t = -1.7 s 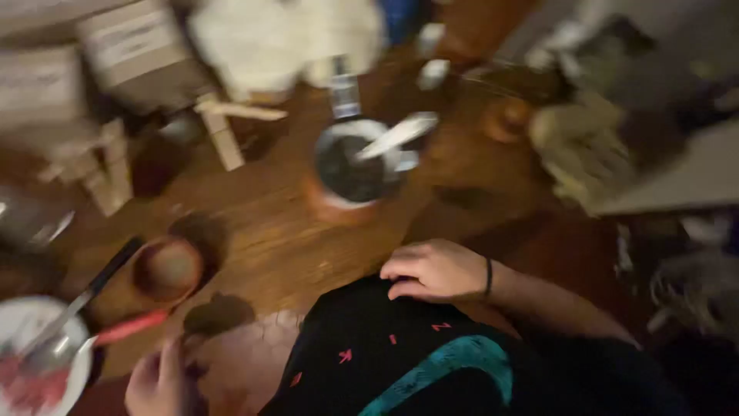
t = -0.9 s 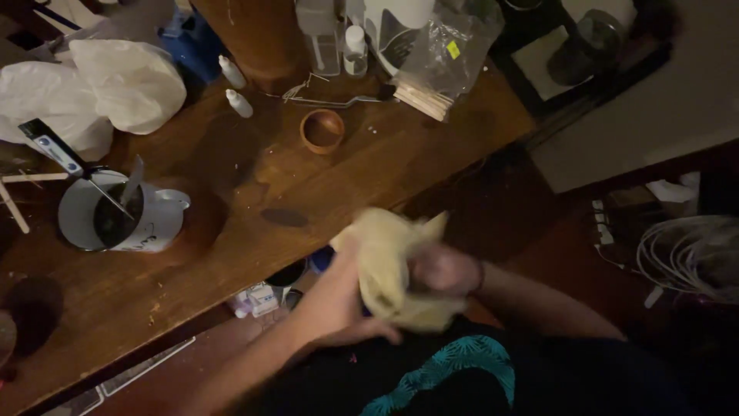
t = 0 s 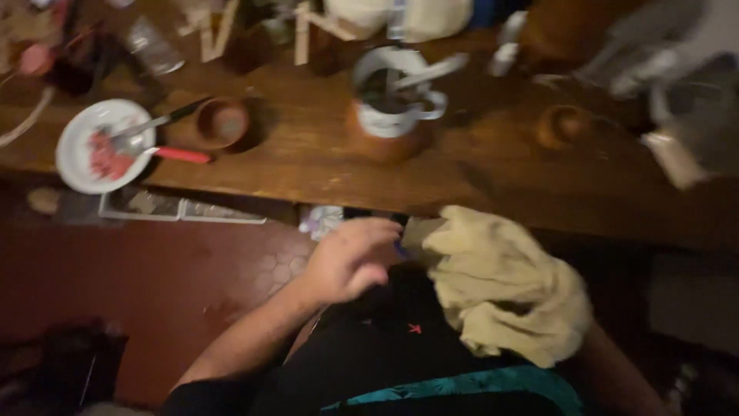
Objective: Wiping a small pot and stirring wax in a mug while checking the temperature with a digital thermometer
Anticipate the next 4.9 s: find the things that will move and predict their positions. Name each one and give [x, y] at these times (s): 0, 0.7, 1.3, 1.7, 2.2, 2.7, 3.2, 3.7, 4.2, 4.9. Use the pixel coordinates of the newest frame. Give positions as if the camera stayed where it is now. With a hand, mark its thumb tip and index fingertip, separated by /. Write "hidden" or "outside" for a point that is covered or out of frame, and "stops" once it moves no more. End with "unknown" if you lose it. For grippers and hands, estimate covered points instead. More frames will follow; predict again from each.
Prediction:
yellow cloth: [508, 287] [323, 240] [253, 210] [250, 184] [251, 210] [235, 196] [181, 178] [209, 164] [296, 213] [271, 246]
small terracotta bowl: [224, 122] [228, 119] [242, 189] [249, 184] [255, 192] [226, 155] [232, 170] [234, 169] [222, 180] [296, 210]
left hand: [387, 282]/[398, 233] [234, 156]/[178, 80] [229, 232]/[232, 158] [216, 210]/[250, 152] [227, 152]/[264, 137] [173, 121]/[222, 125] [200, 134]/[240, 133] [199, 131]/[237, 128] [172, 133]/[229, 147] [275, 189]/[318, 186]
right hand: [527, 329]/[511, 312] [339, 278]/[343, 266] [268, 180]/[277, 176] [263, 169]/[277, 167] [270, 163]/[272, 162] [281, 184]/[274, 159] [204, 228]/[197, 183] [226, 208]/[212, 171] [329, 196]/[331, 165] [298, 234]/[287, 233]

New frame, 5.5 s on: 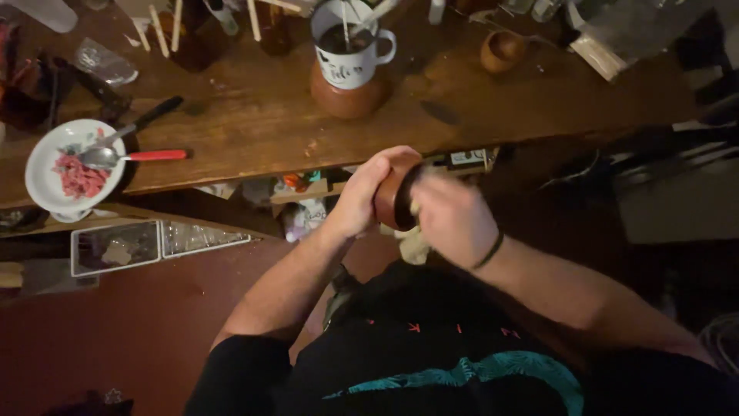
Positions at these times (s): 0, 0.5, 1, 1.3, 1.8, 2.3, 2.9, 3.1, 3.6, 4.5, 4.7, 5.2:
yellow cloth: [413, 237] [515, 219] [486, 191] [472, 253] [500, 229] [521, 221] [457, 198] [444, 174] [385, 150] [324, 137] [318, 128] [311, 134]
small terracotta bowl: [397, 195] [415, 207] [445, 214] [465, 192] [479, 179] [475, 179] [436, 164] [418, 152] [366, 151] [325, 152] [315, 141] [291, 134]
left hand: [388, 161]/[419, 155] [383, 168]/[440, 172] [430, 166]/[473, 184] [455, 169]/[472, 149] [468, 172]/[480, 136] [461, 148]/[482, 150] [424, 126]/[441, 131] [396, 108]/[425, 106] [360, 106]/[396, 126] [320, 108]/[351, 121] [307, 99]/[337, 111] [280, 99]/[308, 95]
right hand: [423, 208]/[408, 203] [567, 162]/[555, 162] [490, 217]/[476, 197] [489, 239]/[467, 230] [503, 209]/[496, 206] [520, 198]/[534, 155] [443, 201]/[454, 122] [443, 148]/[432, 99] [367, 162]/[365, 75] [312, 142]/[327, 75] [306, 110]/[302, 69] [301, 117]/[303, 87]

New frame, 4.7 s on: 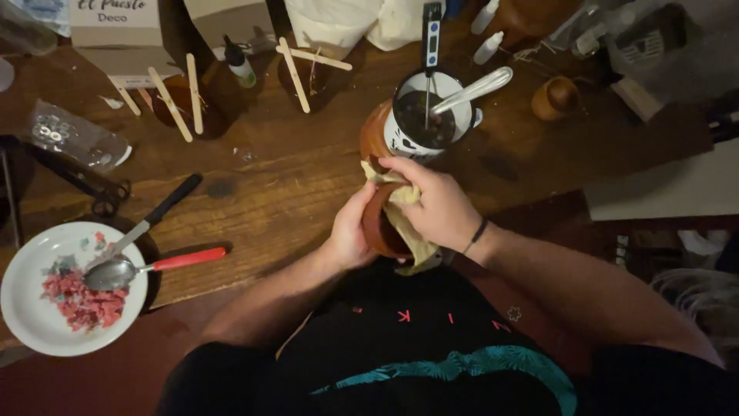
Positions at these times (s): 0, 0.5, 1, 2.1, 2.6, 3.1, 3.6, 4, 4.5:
yellow cloth: [409, 224] [395, 226] [398, 215] [419, 237] [431, 306] [480, 285] [561, 239] [633, 184] [610, 209]
small terracotta bowl: [386, 222] [368, 225] [372, 231] [395, 249] [449, 254] [518, 228] [555, 180] [559, 193] [561, 191]
left hand: [372, 176]/[405, 184] [351, 186]/[380, 176] [349, 235]/[374, 191] [397, 277]/[406, 208] [433, 311]/[459, 212] [520, 272]/[515, 182] [546, 172]/[567, 148] [545, 176]/[575, 171] [558, 179]/[569, 153]
right hand: [392, 203]/[379, 153] [380, 207]/[375, 169] [391, 208]/[374, 180] [413, 243]/[409, 219] [445, 249]/[434, 213] [492, 226]/[480, 210] [568, 204]/[547, 208] [628, 188]/[633, 176] [612, 189]/[608, 199]

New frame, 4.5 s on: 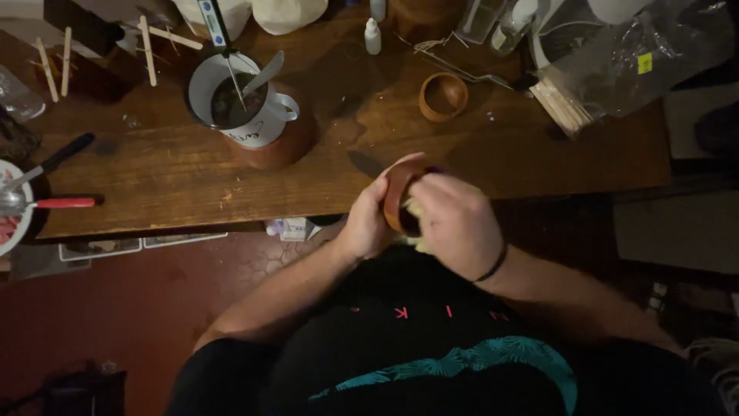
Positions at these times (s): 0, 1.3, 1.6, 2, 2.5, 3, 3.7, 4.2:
yellow cloth: [416, 220] [505, 218] [432, 261] [503, 223] [493, 251] [415, 251] [461, 310] [409, 316]
small terracotta bowl: [408, 196] [391, 89] stops
left hand: [386, 180]/[413, 154] [409, 128]/[363, 65] [460, 259]/[488, 212] [514, 197]/[534, 203] [519, 222]/[511, 201] [405, 282]/[419, 211] [352, 343]/[367, 323] [353, 316]/[395, 289]
right hand: [424, 198]/[414, 209] [560, 218]/[556, 200] [475, 315]/[431, 248] [435, 235]/[447, 211] [473, 216]/[486, 201] [431, 301]/[437, 273] [475, 305]/[482, 298] [389, 354]/[414, 298]

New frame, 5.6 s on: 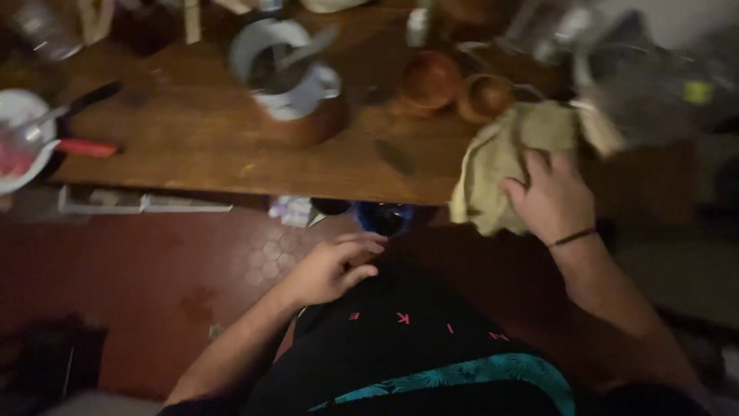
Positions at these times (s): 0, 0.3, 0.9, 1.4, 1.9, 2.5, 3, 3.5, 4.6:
yellow cloth: [508, 164] [498, 176] [542, 151] stops
all-metal spoon: [306, 49] [306, 49] [306, 49] [291, 27] [276, 29] [268, 48] [273, 25] [266, 47] [278, 22]
left hand: [376, 271]/[382, 252] [280, 252]/[284, 240] outside outside outside outside outside outside outside
right hand: [506, 181]/[531, 156] [506, 164]/[527, 148] [360, 84]/[370, 58] [295, 24]/[301, 7] [281, 12]/[273, 23] [273, 38]/[263, 44] [282, 20]/[274, 23] [273, 38]/[262, 45] [287, 12]/[281, 18]

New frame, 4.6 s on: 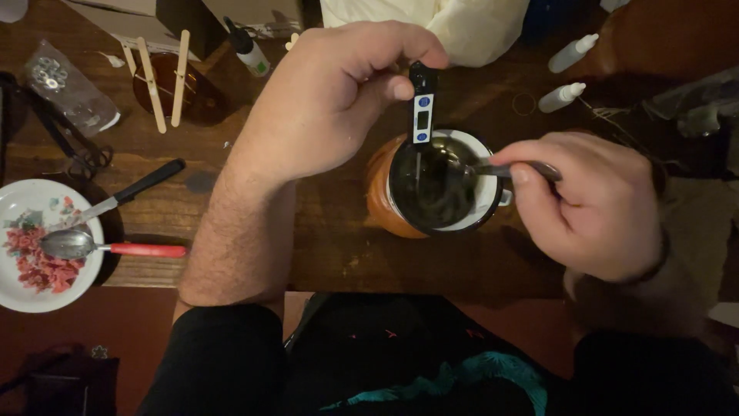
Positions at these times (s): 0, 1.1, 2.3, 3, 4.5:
digital thermometer: [423, 107] [425, 113] [424, 116] [422, 114] [428, 122]
all-metal spoon: [497, 170] [499, 170] [493, 172] [489, 186] [494, 162]
right hand: [519, 163]/[496, 161] [521, 157]/[498, 160] [512, 165]/[492, 162] [511, 173]/[488, 174] [517, 149]/[494, 150]

